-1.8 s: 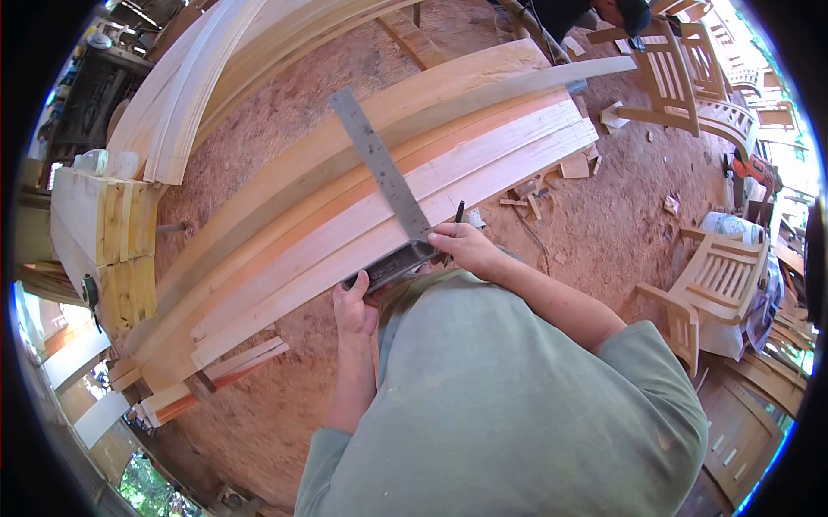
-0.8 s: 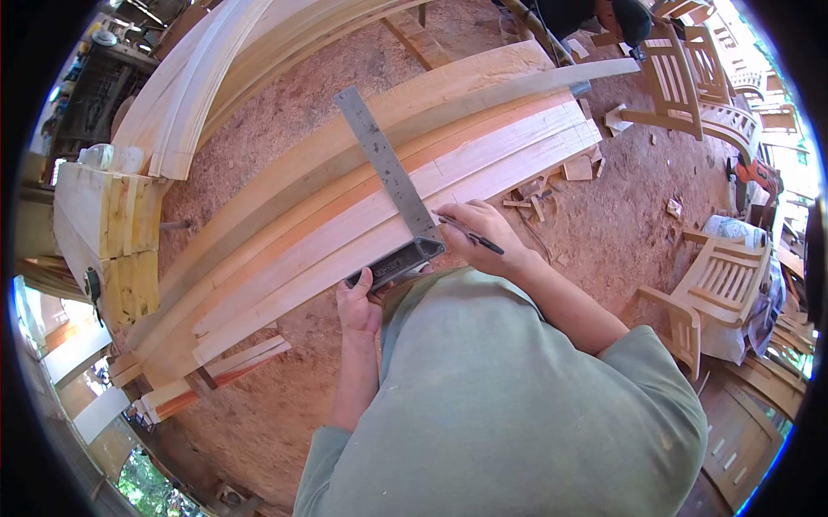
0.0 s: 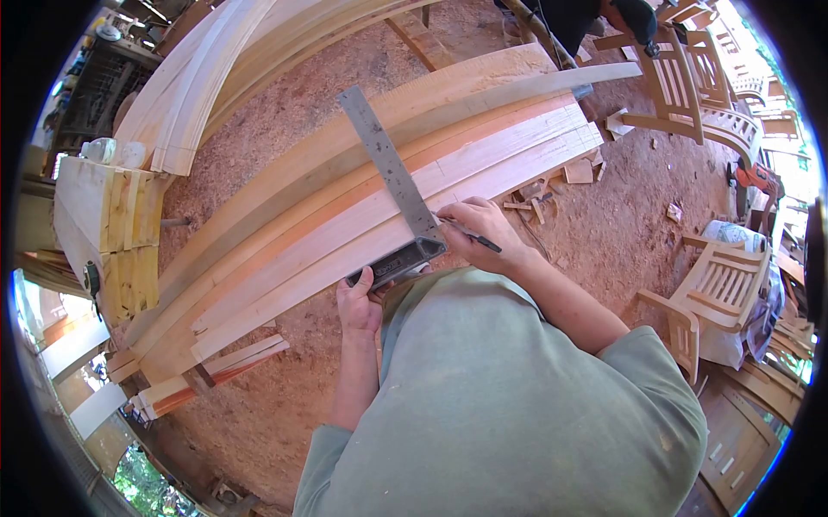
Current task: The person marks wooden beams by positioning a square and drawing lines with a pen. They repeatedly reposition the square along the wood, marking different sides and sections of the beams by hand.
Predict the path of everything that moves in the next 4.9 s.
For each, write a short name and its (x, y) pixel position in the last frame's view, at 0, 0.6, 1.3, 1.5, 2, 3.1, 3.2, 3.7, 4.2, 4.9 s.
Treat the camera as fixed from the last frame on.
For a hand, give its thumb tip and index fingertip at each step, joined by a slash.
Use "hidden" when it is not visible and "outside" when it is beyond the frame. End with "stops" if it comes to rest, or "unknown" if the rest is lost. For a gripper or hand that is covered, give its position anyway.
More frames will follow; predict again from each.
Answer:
metal try square with black handle: (405, 194) (404, 190) (388, 225) (398, 237) (409, 313) (285, 353) (275, 356) (259, 295) (280, 300) (288, 296)
clear pen with black cap: (470, 235) (470, 235) (493, 242) (472, 243) (432, 282) (318, 338) (319, 350) (306, 340) (322, 344) (296, 310)
left hand: (366, 267)/(358, 255) (366, 266)/(360, 254) (346, 298)/(345, 298) (354, 307)/(354, 299) (363, 373)/(360, 362) (223, 334)/(232, 339) (208, 327)/(219, 334) (183, 273)/(199, 281) (215, 263)/(223, 276) (219, 263)/(225, 277)
right hand: (450, 229)/(446, 219) (452, 234)/(450, 226) (464, 229)/(457, 212) (441, 236)/(433, 208) (401, 281)/(391, 263) (302, 327)/(295, 321) (304, 337)/(299, 336) (293, 336)/(291, 327) (310, 339)/(305, 327) (283, 303)/(276, 287)

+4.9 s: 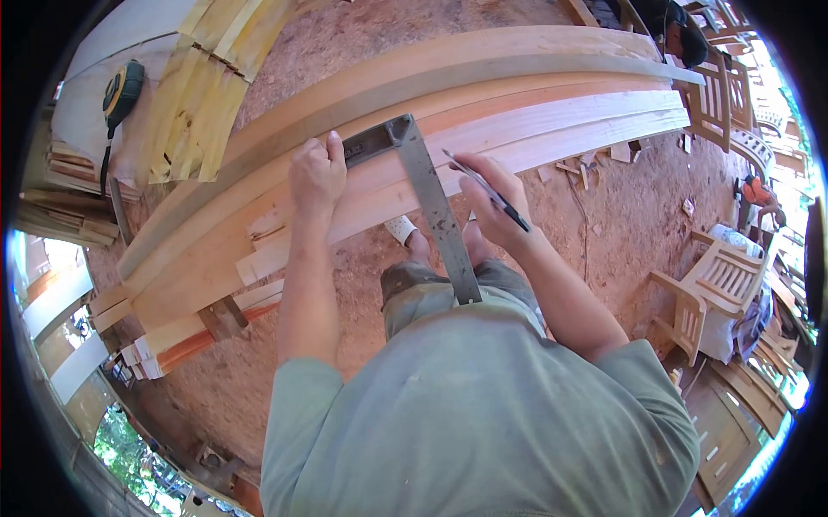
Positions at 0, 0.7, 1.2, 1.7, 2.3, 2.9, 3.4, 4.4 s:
metal try square with black handle: (428, 187) (427, 188) (428, 188) (429, 188) (429, 187) (450, 181) stops
clear pen with black cap: (488, 190) (464, 169) (463, 172) (461, 169) (474, 184) (508, 150) (500, 154) (499, 161)
left hand: (336, 132)/(328, 157) (337, 131)/(329, 160) (339, 132)/(329, 162) (340, 131)/(329, 162) (339, 132)/(329, 163) (361, 122)/(347, 149) (370, 117)/(355, 146) (368, 119)/(351, 148)
right hand: (470, 180)/(460, 159) (441, 158)/(437, 144) (442, 162)/(436, 147) (441, 161)/(436, 148) (450, 172)/(445, 164) (482, 139)/(477, 126) (474, 142)/(470, 133) (474, 147)/(470, 139)

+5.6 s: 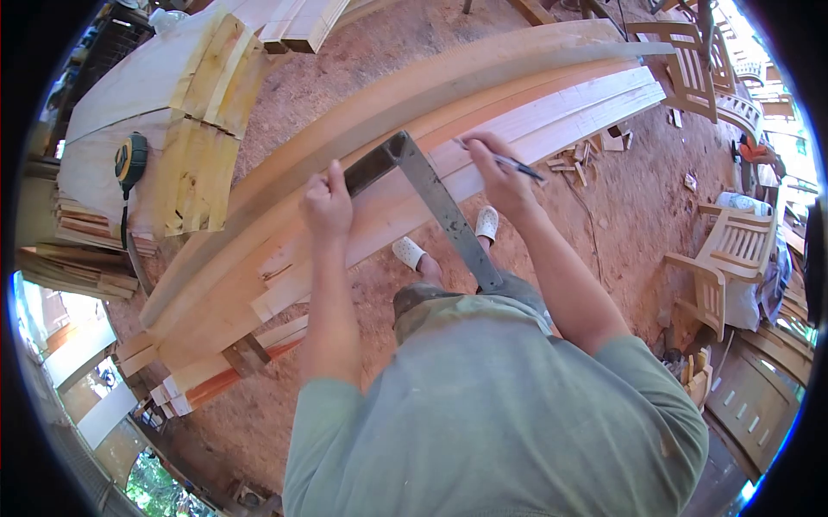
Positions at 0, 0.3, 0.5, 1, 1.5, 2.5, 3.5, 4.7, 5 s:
metal try square with black handle: (433, 194) (477, 233) (508, 265) (528, 196) (390, 189) (398, 188) stops
clear pen with black cap: (502, 159) (505, 201) (539, 244) (486, 227) (435, 213) (444, 214) (470, 218) (467, 231) (466, 219)
left hand: (335, 162)/(335, 188) (361, 194)/(358, 192) (460, 228)/(450, 246) (449, 274)/(457, 267) (363, 280)/(358, 264) (366, 263)/(353, 250) stops
right hand: (474, 142)/(466, 148) (500, 212)/(491, 238) (525, 250)/(518, 261) (527, 243)/(528, 220) (417, 240)/(411, 243) (423, 235)/(422, 241) (448, 218)/(440, 202) (444, 225)/(440, 218) (445, 213)/(439, 205)

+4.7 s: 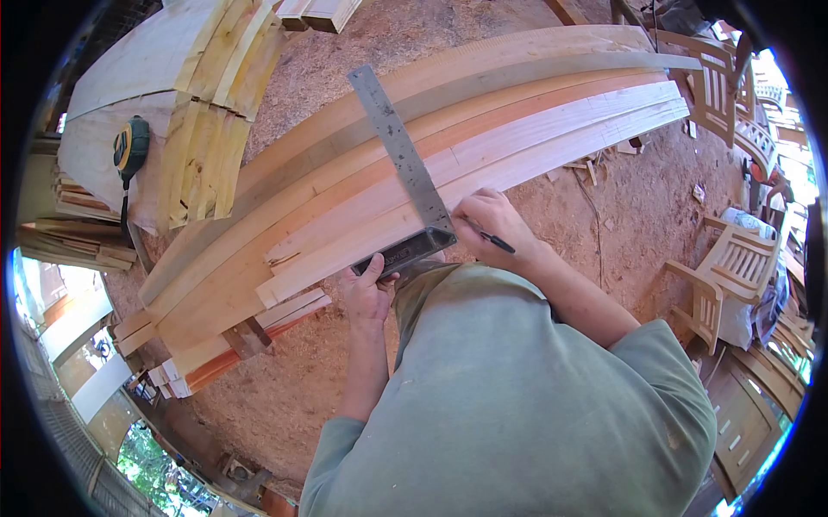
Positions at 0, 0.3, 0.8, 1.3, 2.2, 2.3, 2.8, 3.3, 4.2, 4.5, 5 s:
metal try square with black handle: (415, 180) (416, 179) (416, 179) (433, 168) (442, 167) (441, 167) (440, 167) (439, 166) (440, 167) (439, 166) (443, 190)
clear pen with black cap: (485, 234) (487, 222) (484, 228) (499, 210) (500, 210) (500, 210) (512, 215) (514, 213) (514, 212) (512, 217) (493, 170)
left hand: (376, 255)/(360, 241) (376, 254)/(362, 241) (378, 254)/(362, 240) (397, 246)/(377, 231) (404, 243)/(384, 229) (405, 244)/(385, 230) (403, 244)/(384, 229) (402, 243)/(384, 229) (403, 243)/(382, 229) (403, 243)/(381, 228) (377, 255)/(372, 243)
right hand: (463, 226)/(459, 218) (465, 214)/(460, 205) (462, 232)/(462, 223) (472, 214)/(461, 219) (476, 209)/(465, 218) (475, 209)/(465, 218) (497, 211)/(496, 219) (494, 208)/(490, 193) (495, 209)/(493, 198) (492, 208)/(489, 200) (495, 171)/(470, 142)

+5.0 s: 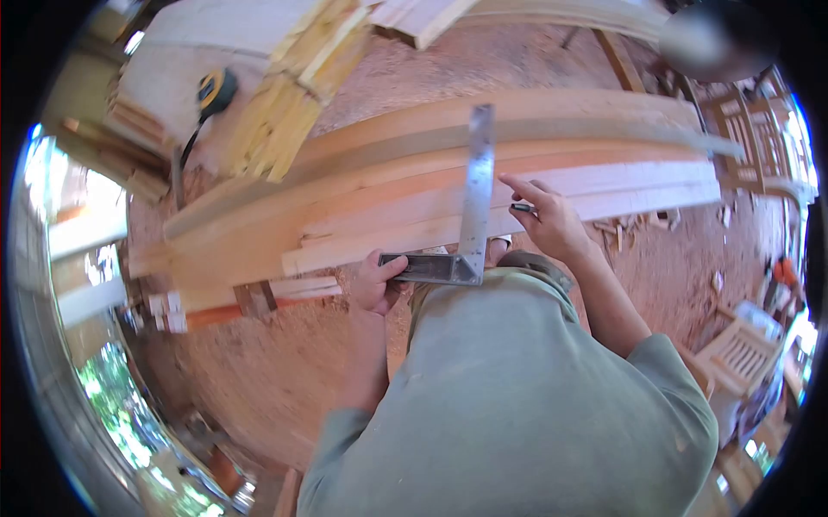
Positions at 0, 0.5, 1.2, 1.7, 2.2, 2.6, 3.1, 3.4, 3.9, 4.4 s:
metal try square with black handle: (475, 215) (472, 222) (338, 232) stops
clear pen with black cap: (523, 208) (498, 183) (365, 190) (356, 194) (369, 198) (375, 198) (348, 217) (351, 206) (344, 202) (331, 213)
left hand: (402, 255)/(400, 244) (407, 273)/(426, 278) (366, 273)/(376, 276) (378, 252)/(392, 243) (375, 253)/(384, 243) (381, 253)/(384, 243) (387, 252)/(390, 249) stops
right hand: (524, 209)/(509, 178) (482, 204)/(479, 184) (356, 206)/(362, 195) (334, 193)/(353, 209) (345, 202)/(355, 208) (356, 213)/(357, 204) (328, 224)/(327, 215) (338, 217)/(336, 213) (337, 214)/(337, 213) (326, 229)/(328, 225)

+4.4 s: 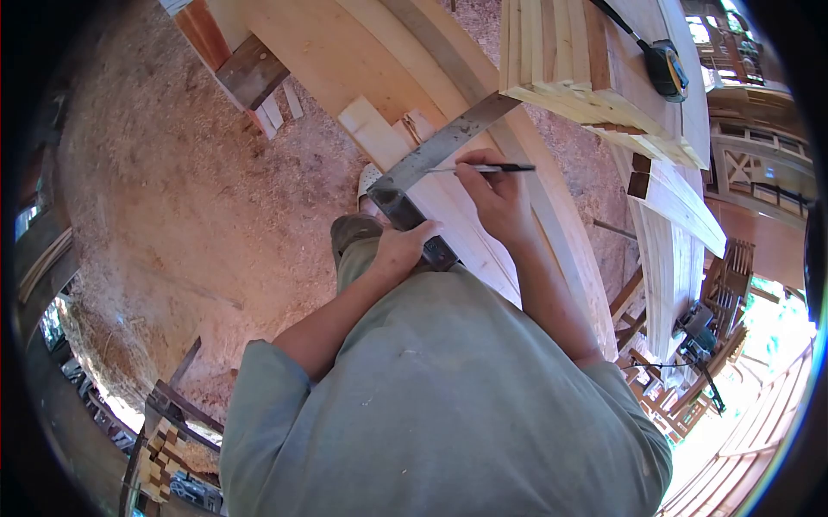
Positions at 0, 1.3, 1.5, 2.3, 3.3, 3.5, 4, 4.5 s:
metal try square with black handle: (430, 154) (422, 161) (421, 162) (460, 132) (428, 155) (425, 151) (421, 139) (419, 136)
clear pen with black cap: (481, 168) (435, 112) (432, 115) (368, 160) (463, 97) (489, 105) (492, 97) (485, 90)
left hand: (439, 228)/(433, 220) (438, 219)/(436, 215) (439, 220)/(436, 217) (437, 220)/(436, 218) (438, 219)/(436, 215) (433, 215)/(430, 213) (424, 204)/(424, 201) (420, 200)/(420, 204)
right hand: (460, 168)/(459, 163) (421, 123)/(427, 121) (420, 124)/(427, 121) (375, 160)/(381, 155) (442, 101)/(447, 105) (465, 109)/(464, 107) (468, 99)/(465, 99) (462, 90)/(460, 92)

